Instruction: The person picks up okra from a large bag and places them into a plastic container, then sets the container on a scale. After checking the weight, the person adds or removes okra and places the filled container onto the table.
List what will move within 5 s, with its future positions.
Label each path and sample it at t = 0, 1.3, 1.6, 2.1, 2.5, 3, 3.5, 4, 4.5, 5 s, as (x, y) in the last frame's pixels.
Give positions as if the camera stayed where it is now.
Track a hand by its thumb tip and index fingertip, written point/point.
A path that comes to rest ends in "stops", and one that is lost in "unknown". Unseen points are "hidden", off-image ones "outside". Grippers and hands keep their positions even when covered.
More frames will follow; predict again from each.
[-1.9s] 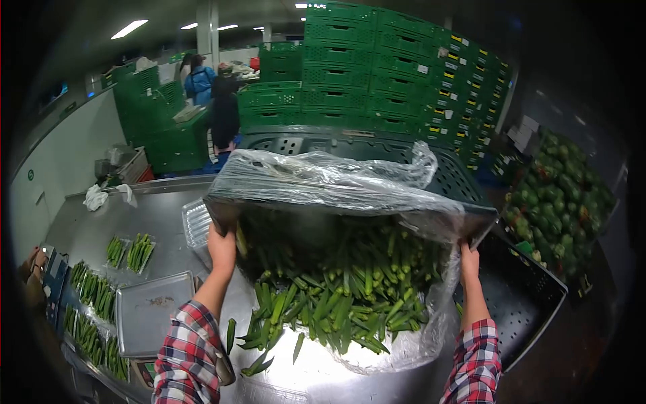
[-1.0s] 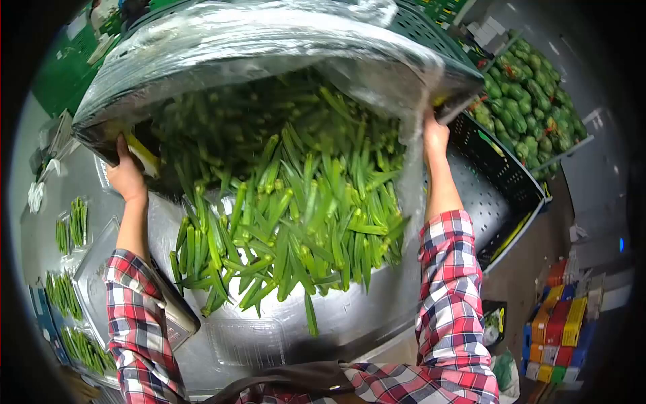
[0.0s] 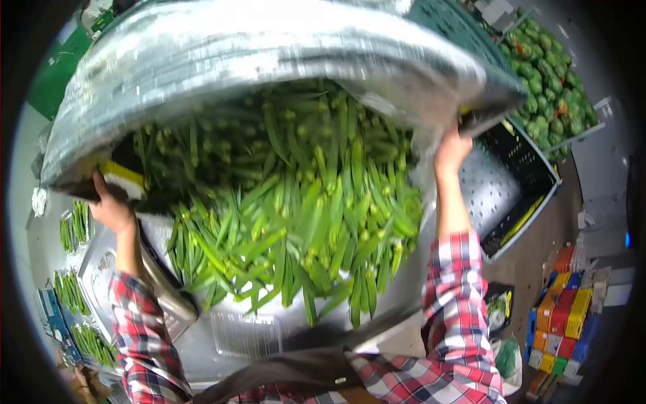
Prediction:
plastic-lined crate of okra: (283, 111) (264, 106) stops
clear plastic tray: (245, 333) (245, 333) (269, 325) (266, 331) (260, 335) (261, 332) (261, 333) (262, 332) (266, 335) (259, 336)
handful of okra: hidden (359, 287) (358, 284) (287, 353) (256, 358) (256, 358) (256, 358) (256, 358) hidden hidden
okra pod: hidden hidden hidden hidden hidden hidden (266, 254) (327, 281) hidden hidden
handful of okra: hidden hidden hidden hidden hidden hidden hidden hidden (325, 277) (312, 304)
left hand: (96, 171)/(107, 179) (227, 346)/(204, 335) (233, 347)/(219, 333) (230, 349)/(219, 335) (224, 354)/(213, 343) (274, 357)/(252, 337) (273, 358)/(253, 341) (273, 358)/(254, 341) (267, 365)/(263, 348) (255, 361)/(216, 333)
right hand: (447, 113)/(451, 112) (340, 297)/(373, 267) (344, 299)/(368, 266) (298, 349)/(268, 334) (266, 342)/(259, 326) (234, 256)/(236, 248) (261, 248)/(268, 245) (361, 269)/(363, 271) (320, 298)/(339, 273) (315, 322)/(312, 295)

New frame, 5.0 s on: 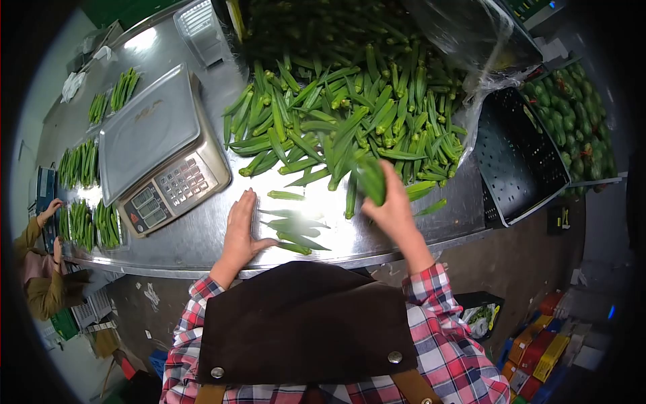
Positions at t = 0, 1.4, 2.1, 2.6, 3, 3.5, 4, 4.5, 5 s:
clear plastic tray: (288, 222) (298, 224) (294, 222) (272, 216) (168, 178) (133, 139) stops
handful of okra: (368, 180) (302, 225) hidden hidden hidden hidden hidden hidden hidden
left hand: (276, 245)/(252, 193) (296, 243)/(290, 206) (252, 237)/(246, 219) (234, 245)/(230, 228) (147, 223)/(148, 208) (114, 169)/(115, 164) (123, 227)/(119, 214) (172, 247)/(178, 238) (110, 184)/(110, 177)
right hand: (367, 197)/(379, 159) (386, 205)/(381, 193) (344, 220)/(350, 211) (323, 207)/(322, 199) (311, 156)/(312, 146) (196, 135)/(193, 119) (138, 146)/(132, 132) (291, 178)/(296, 167) (172, 129)/(179, 122)

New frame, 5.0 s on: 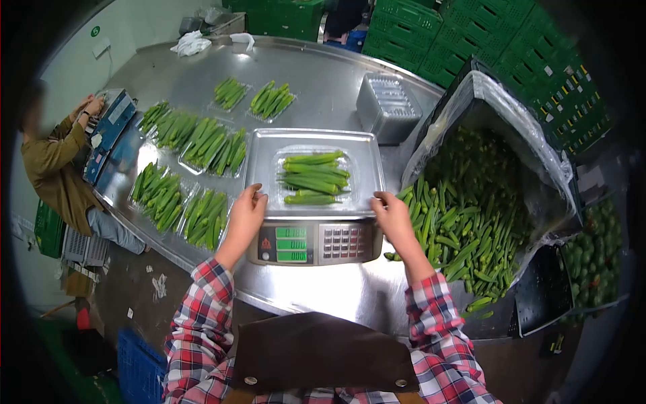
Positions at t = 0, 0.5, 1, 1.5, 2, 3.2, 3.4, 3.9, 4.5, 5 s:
clear plastic tray: (314, 178) (294, 165) (141, 150) (128, 172) (119, 157) hidden hidden hidden hidden hidden
clear plastic tray: hidden hidden hidden (367, 93) (381, 98) (410, 310) (430, 314) (430, 314) (430, 314) (415, 313)
handful of okra: hidden hidden hidden hidden hidden (489, 301) (480, 307) (470, 308) hidden hidden
handful of okra: hidden hidden hidden hidden hidden hidden hidden hidden (477, 262) (427, 319)
left hand: (264, 199)/(261, 190) (252, 184)/(245, 171) (132, 181)/(130, 172) (124, 187)/(124, 189) (117, 191)/(116, 189) (385, 311)/(398, 314) (425, 297)/(433, 287) (457, 272)/(475, 244) (460, 267)/(477, 246) (397, 326)/(420, 309)
right hand: (375, 201)/(376, 196) (341, 172)/(341, 174) (297, 124)/(298, 125) (377, 100)/(382, 89) (381, 106)/(386, 94) (472, 313)/(474, 305) (482, 314)/(483, 302) (471, 316)/(474, 309) (484, 281)/(502, 261) (469, 302)/(472, 283)

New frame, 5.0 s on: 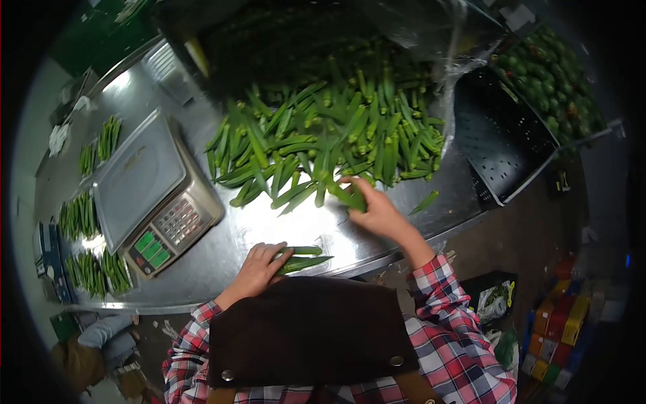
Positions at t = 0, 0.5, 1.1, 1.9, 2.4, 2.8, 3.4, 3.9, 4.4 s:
clear plastic tray: (295, 252) (280, 254) (279, 254) (279, 254) (276, 255) (281, 252) (275, 253) (276, 250) (179, 219)
handful of okra: (348, 196) (284, 237) (284, 237) hidden hidden hidden hidden hidden hidden
handful of okra: hidden hidden (270, 171) (246, 191) (264, 251) hidden hidden hidden hidden
handful of okra: hidden hidden hidden hidden hidden (386, 156) (312, 219) (275, 235) hidden
left hand: (280, 277)/(290, 249) (277, 277)/(271, 247) (275, 188)/(263, 156) (238, 215)/(234, 186) (251, 270)/(235, 241) (274, 261)/(271, 240) (235, 263)/(225, 247) (240, 267)/(232, 251) (152, 247)/(139, 226)
right hand: (354, 211)/(343, 183) (300, 195)/(281, 182) (307, 199)/(298, 193) (327, 204)/(336, 188) (302, 257)/(295, 239) (374, 175)/(393, 156) (316, 238)/(312, 210) (321, 248)/(323, 236) (229, 206)/(231, 193)

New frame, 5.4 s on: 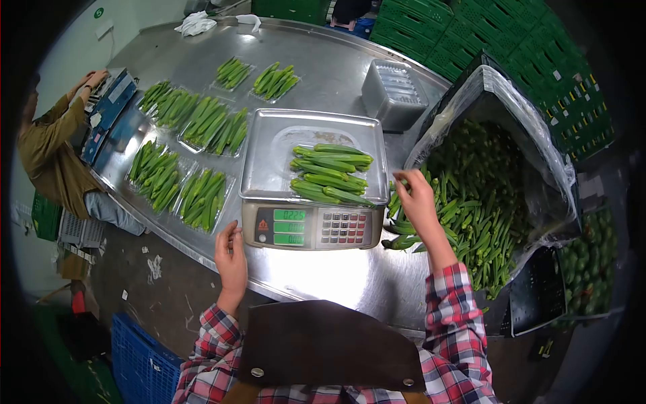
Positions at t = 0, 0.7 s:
right hand: (397, 186)/(397, 174) (391, 269)/(390, 255)

